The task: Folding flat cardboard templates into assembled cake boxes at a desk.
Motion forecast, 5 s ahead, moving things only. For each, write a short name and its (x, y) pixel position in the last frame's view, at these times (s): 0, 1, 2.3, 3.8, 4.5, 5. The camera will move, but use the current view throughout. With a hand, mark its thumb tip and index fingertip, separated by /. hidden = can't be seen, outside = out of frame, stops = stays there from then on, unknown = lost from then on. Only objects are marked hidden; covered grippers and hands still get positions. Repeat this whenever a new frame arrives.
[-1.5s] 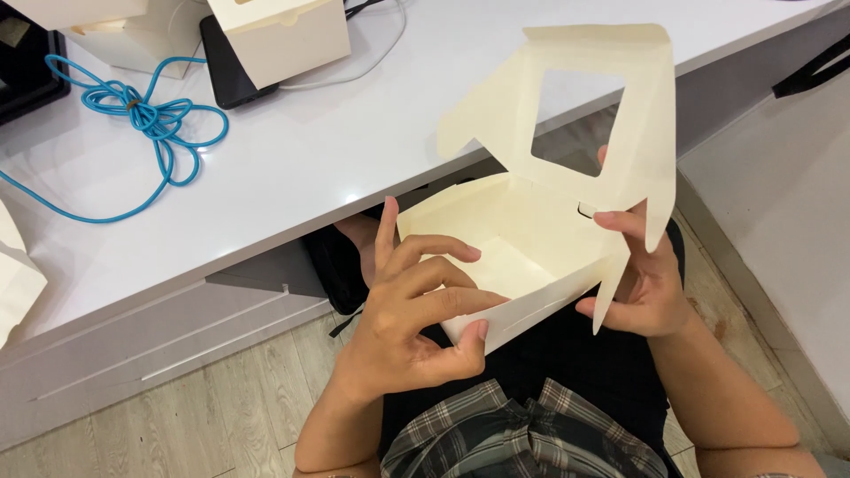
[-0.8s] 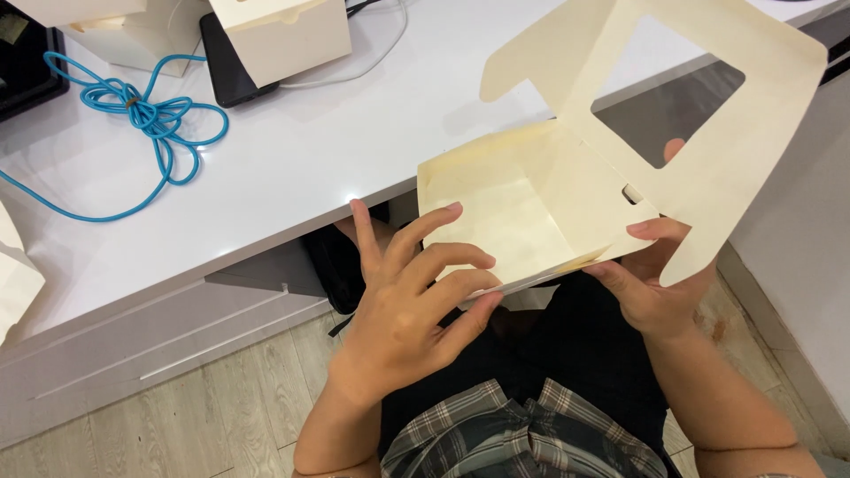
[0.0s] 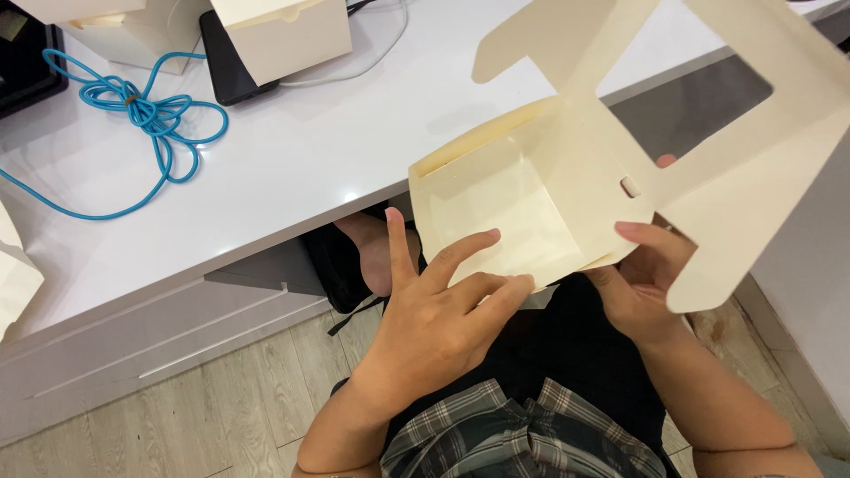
white cardboard cake box with window lid: (558, 186) (555, 186) (529, 203) (500, 222) stops
left hand: (505, 281)/(521, 284) (524, 286)/(515, 284) (519, 284)/(521, 274) (507, 280)/(527, 258) (487, 273)/(544, 247) (483, 272)/(542, 245)
right hand: (586, 255)/(627, 231) (582, 266)/(628, 248) (549, 278)/(586, 260) (502, 298)/(542, 251) (553, 265)/(548, 257) (531, 268)/(525, 262)

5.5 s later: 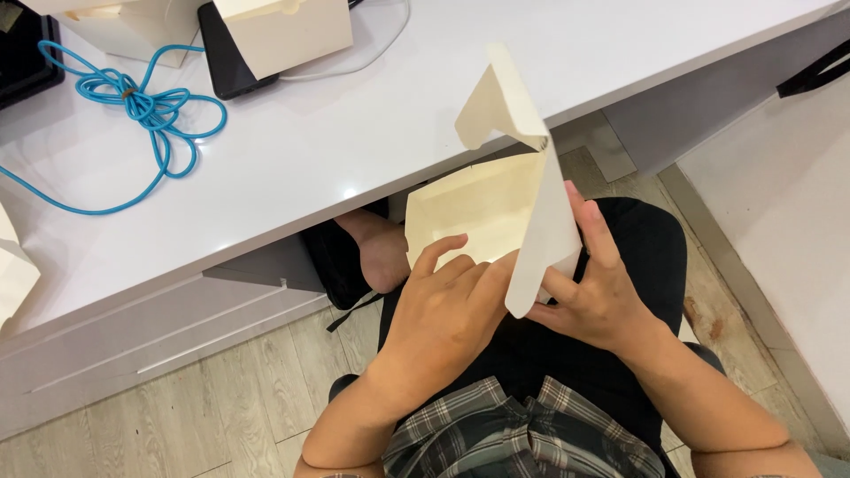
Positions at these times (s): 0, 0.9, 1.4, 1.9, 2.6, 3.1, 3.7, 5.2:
white cardboard cake box with window lid: (505, 212) (507, 219) (551, 256) (547, 245) (554, 262) (540, 269) (492, 268) (594, 237)
left hand: (501, 269)/(520, 254) (537, 306)/(537, 254) (476, 441)/(465, 221) (506, 343)/(457, 217) (494, 355)/(463, 247) (472, 381)/(438, 264) (446, 385)/(389, 300) (488, 286)/(558, 270)
right hand: (511, 281)/(536, 262) (527, 306)/(551, 239) (573, 291)/(611, 200) (563, 249)/(590, 178) (560, 236)/(580, 182) (554, 235)/(572, 180) (539, 277)/(571, 170) (647, 193)/(601, 170)

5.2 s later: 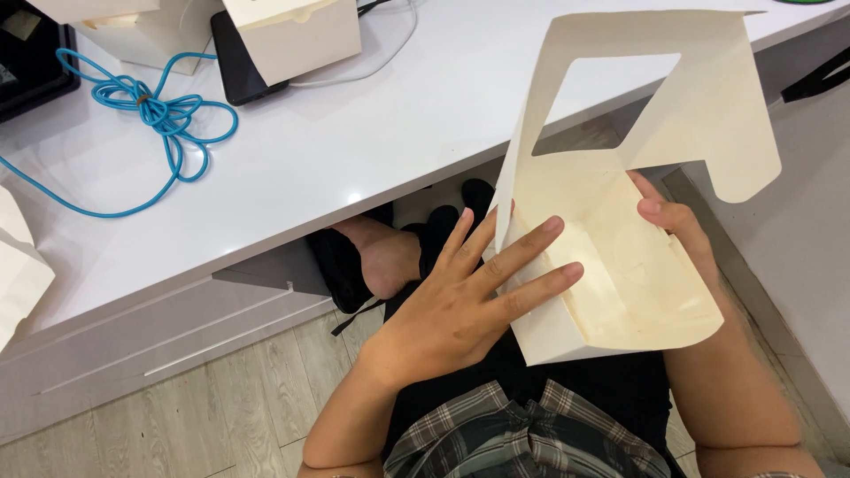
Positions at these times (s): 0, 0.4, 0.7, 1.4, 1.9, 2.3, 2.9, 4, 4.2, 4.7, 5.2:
white cardboard cake box with window lid: (604, 239) (588, 240) (560, 286) (561, 273) (586, 241) (588, 238) (583, 244) (470, 237) (461, 244) (487, 243) (526, 224)
left hand: (499, 288)/(569, 271) (489, 236)/(487, 208) (499, 232)/(514, 199) (496, 238)/(523, 230) (547, 270)/(504, 176) (539, 269)/(505, 180) (531, 277)/(514, 198) (418, 249)/(382, 185) (408, 264)/(374, 196) (442, 261)/(401, 185) (480, 240)/(442, 164)
right hand: (656, 195)/(610, 173) (646, 221)/(629, 183) (608, 256)/(579, 201) (624, 236)/(592, 206) (660, 201)/(628, 182) (659, 192)/(634, 183) (660, 199)/(612, 173) (544, 236)/(529, 190) (527, 231)/(518, 190) (561, 221)/(553, 172) (603, 220)/(591, 196)

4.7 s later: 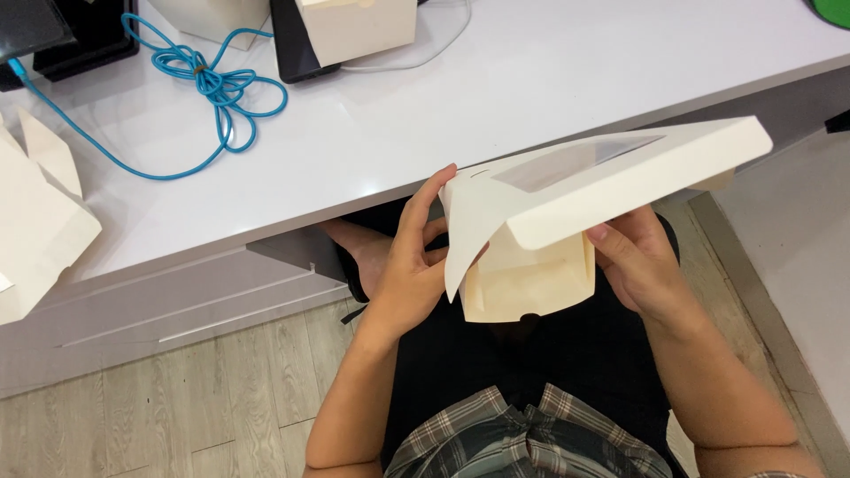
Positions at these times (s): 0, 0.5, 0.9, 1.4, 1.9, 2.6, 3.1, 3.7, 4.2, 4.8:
white cardboard cake box with window lid: (526, 236) (568, 221) (604, 221) (626, 179) (620, 172) (611, 221) (578, 235) (553, 244) (510, 251) (549, 260)
left hand: (487, 247)/(451, 169) (527, 229)/(492, 154) (566, 221)/(537, 146) (580, 191)/(530, 137) (589, 185)/(522, 144) (578, 239)/(515, 193) (569, 287)/(529, 172) (552, 289)/(503, 220) (510, 273)/(447, 209) (543, 297)/(517, 220)
right hand: (600, 223)/(595, 174) (645, 226)/(632, 201) (680, 232)/(667, 212) (672, 262)/(703, 230) (613, 276)/(613, 274) (581, 263)/(592, 257) (617, 265)/(617, 264) (584, 302)/(584, 299) (548, 314)/(564, 290) (581, 291)/(597, 271)

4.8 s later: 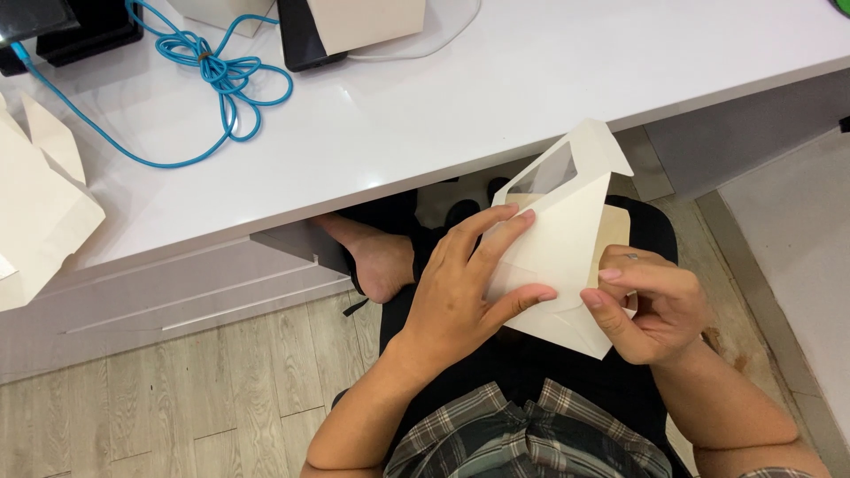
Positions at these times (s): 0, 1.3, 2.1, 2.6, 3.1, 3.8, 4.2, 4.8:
white cardboard cake box with window lid: (558, 259) (581, 258) (588, 253) (561, 213) (563, 204) (565, 211) (583, 218) (572, 214)
left hand: (551, 296)/(526, 217) (585, 318)/(600, 275) (570, 318)/(620, 265) (493, 272)/(430, 156) (545, 290)/(492, 161) (554, 300)/(498, 183) (574, 318)/(531, 219) (578, 314)/(515, 218)
right hand: (589, 291)/(606, 271) (647, 283)/(656, 270) (686, 271)/(724, 242) (691, 236)/(720, 144) (614, 274)/(650, 167) (624, 267)/(670, 160) (659, 236)/(739, 147) (614, 278)/(681, 193)

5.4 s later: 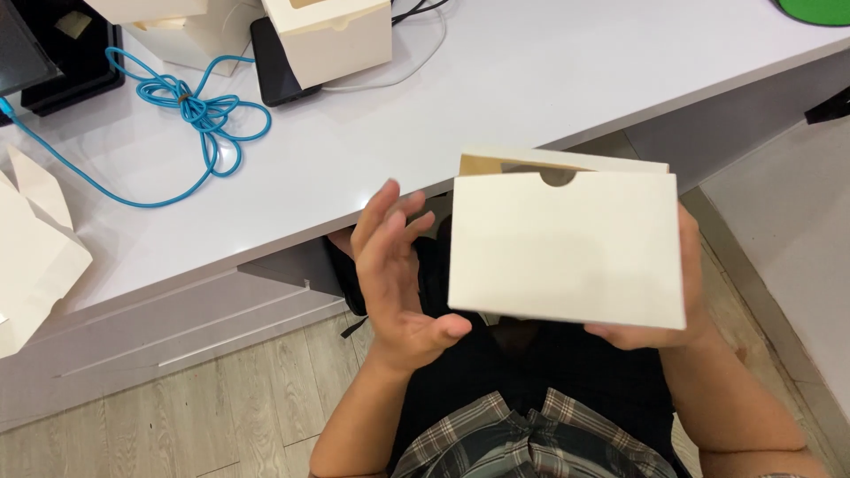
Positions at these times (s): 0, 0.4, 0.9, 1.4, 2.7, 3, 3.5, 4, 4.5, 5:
white cardboard cake box with window lid: (564, 242) (557, 269) (537, 239) (544, 240) (511, 241) (496, 244) (463, 260) (470, 260) (547, 234) (615, 229)
left hand: (465, 333)/(409, 222) (522, 352)/(467, 220) (505, 287)/(458, 219) (507, 279)/(469, 229) (492, 270)/(490, 251) (489, 270)/(497, 266) (481, 306)/(474, 294) (484, 287)/(494, 295) (537, 279)/(522, 231) (589, 266)/(582, 199)
right hand: (589, 317)/(647, 184) (620, 341)/(639, 187) (571, 299)/(627, 234) (575, 295)/(640, 219) (548, 307)/(579, 246) (535, 312)/(561, 261) (507, 324)/(518, 279) (509, 321)/(524, 281) (572, 299)/(609, 265) (605, 323)/(699, 271)

